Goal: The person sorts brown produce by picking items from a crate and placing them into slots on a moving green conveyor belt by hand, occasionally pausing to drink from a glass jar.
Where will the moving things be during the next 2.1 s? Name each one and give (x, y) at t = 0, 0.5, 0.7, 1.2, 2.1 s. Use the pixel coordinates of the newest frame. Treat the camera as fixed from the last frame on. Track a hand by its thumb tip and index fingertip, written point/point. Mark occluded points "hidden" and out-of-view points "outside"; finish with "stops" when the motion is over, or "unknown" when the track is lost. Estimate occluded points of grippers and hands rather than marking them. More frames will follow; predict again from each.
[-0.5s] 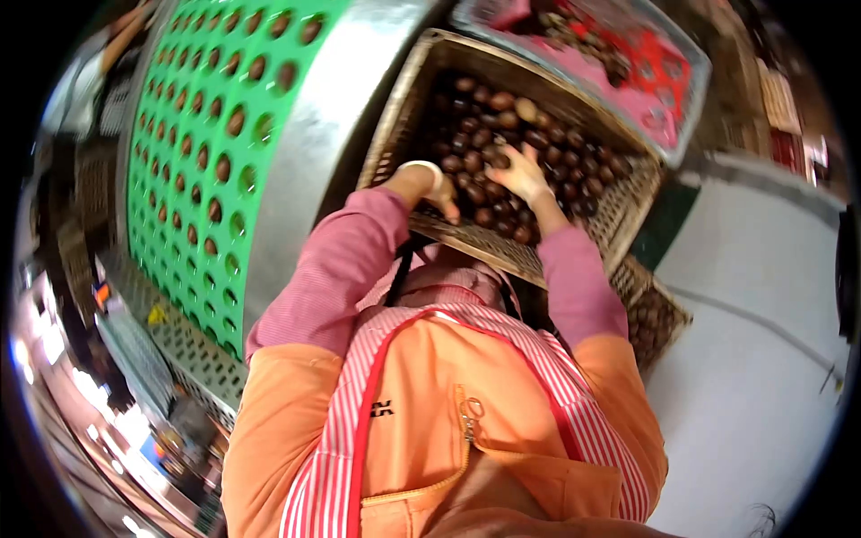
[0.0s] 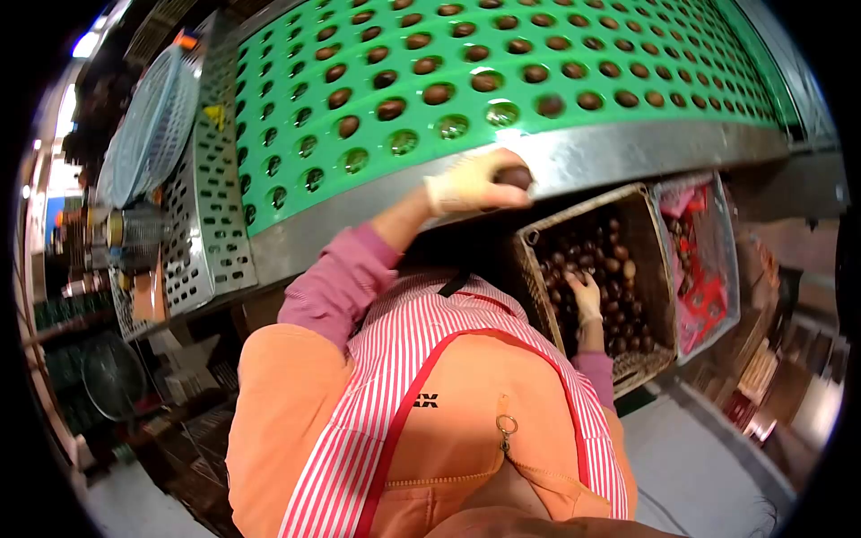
handful of brown oval produce: (513, 178) (278, 161) (256, 147) (262, 136) hidden
handful of brown oval produce: (579, 278) (404, 143) (303, 150) (296, 121) (331, 96)
left hand: (522, 201)/(527, 176) (288, 167)/(276, 155) (266, 152)/(254, 137) (247, 109)/(250, 110) (304, 123)/(299, 106)
right hand: (568, 275)/(579, 270) (376, 165)/(381, 133) (290, 171)/(290, 151) (287, 114)/(279, 94) (384, 140)/(379, 121)

